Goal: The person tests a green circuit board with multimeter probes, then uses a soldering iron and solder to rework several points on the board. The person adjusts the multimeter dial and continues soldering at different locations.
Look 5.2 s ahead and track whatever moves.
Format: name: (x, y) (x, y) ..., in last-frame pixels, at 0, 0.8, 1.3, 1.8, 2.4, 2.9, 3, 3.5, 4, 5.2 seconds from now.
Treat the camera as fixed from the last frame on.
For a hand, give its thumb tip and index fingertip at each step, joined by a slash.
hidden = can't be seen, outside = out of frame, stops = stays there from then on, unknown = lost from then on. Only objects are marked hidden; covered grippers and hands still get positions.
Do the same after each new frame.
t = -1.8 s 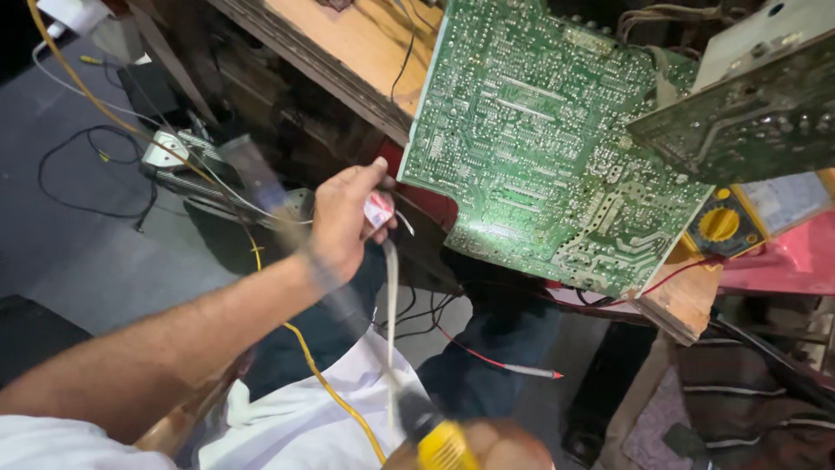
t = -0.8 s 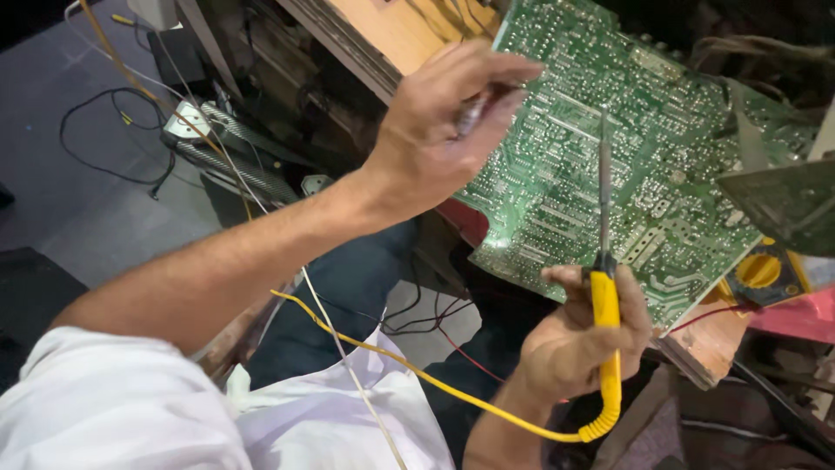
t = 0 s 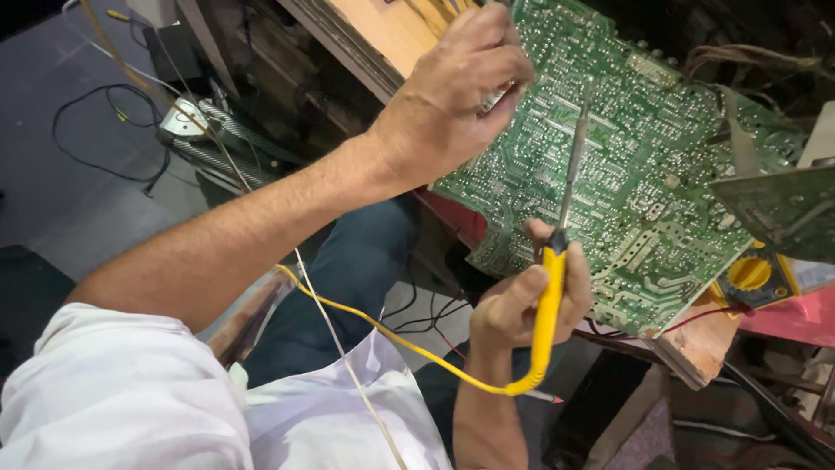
yellow soldering iron: (557, 245) (516, 270) (526, 265) (526, 254) (545, 240) (542, 229) (545, 223) (553, 212) stops
red and white solder spool: (493, 97) (490, 84) (468, 97) (468, 99) (471, 94) (475, 84) (477, 81) (482, 75) stops
left hand: (520, 93)/(520, 83) (520, 80)/(524, 65) (504, 91)/(509, 76) (503, 93)/(505, 78) (505, 83)/(502, 76) (511, 73)/(506, 63) (511, 71)/(506, 61) (518, 65)/(513, 58) (519, 65)/(517, 57) (523, 63)/(520, 62)
right hand: (544, 271)/(579, 248) (498, 291)/(534, 278) (508, 285)/(543, 271) (519, 271)/(545, 256) (535, 257)/(564, 242) (534, 242)/(560, 228) (536, 238)/(562, 224) (543, 225)/(568, 208) stops

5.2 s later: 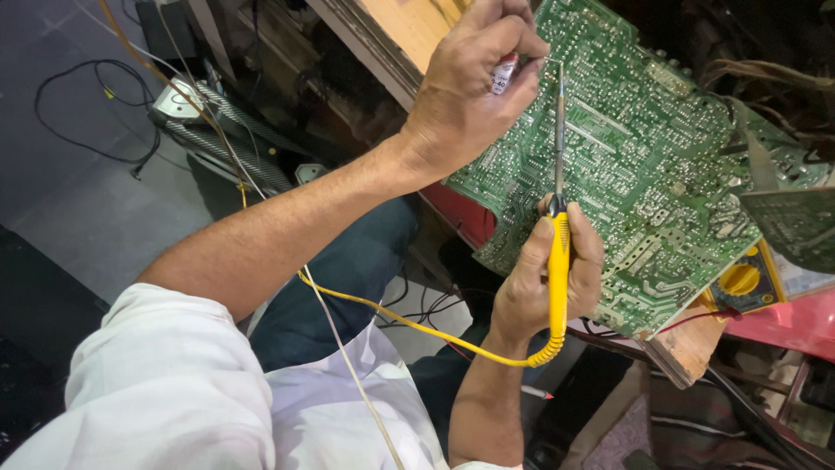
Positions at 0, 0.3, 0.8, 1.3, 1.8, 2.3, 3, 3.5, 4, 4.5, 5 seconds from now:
red and white solder spool: (504, 74) (504, 74) (508, 72) (501, 66) (472, 3) (481, 26) (482, 41) stops
left hand: (541, 64)/(539, 62) (541, 65)/(538, 61) (545, 64)/(539, 55) (536, 52)/(536, 45) outside/(505, 16) (518, 9)/(531, 7) (528, 24)/(541, 19) (530, 26)/(538, 24) stops
right hand: (548, 222)/(574, 208) (547, 222)/(572, 208) (550, 223)/(574, 208) (554, 225)/(579, 210) (552, 225)/(579, 210) (555, 225)/(580, 209) (559, 226)/(582, 211) (569, 230)/(587, 216) (570, 231)/(586, 215) (572, 225)/(590, 210) (567, 221)/(588, 205)

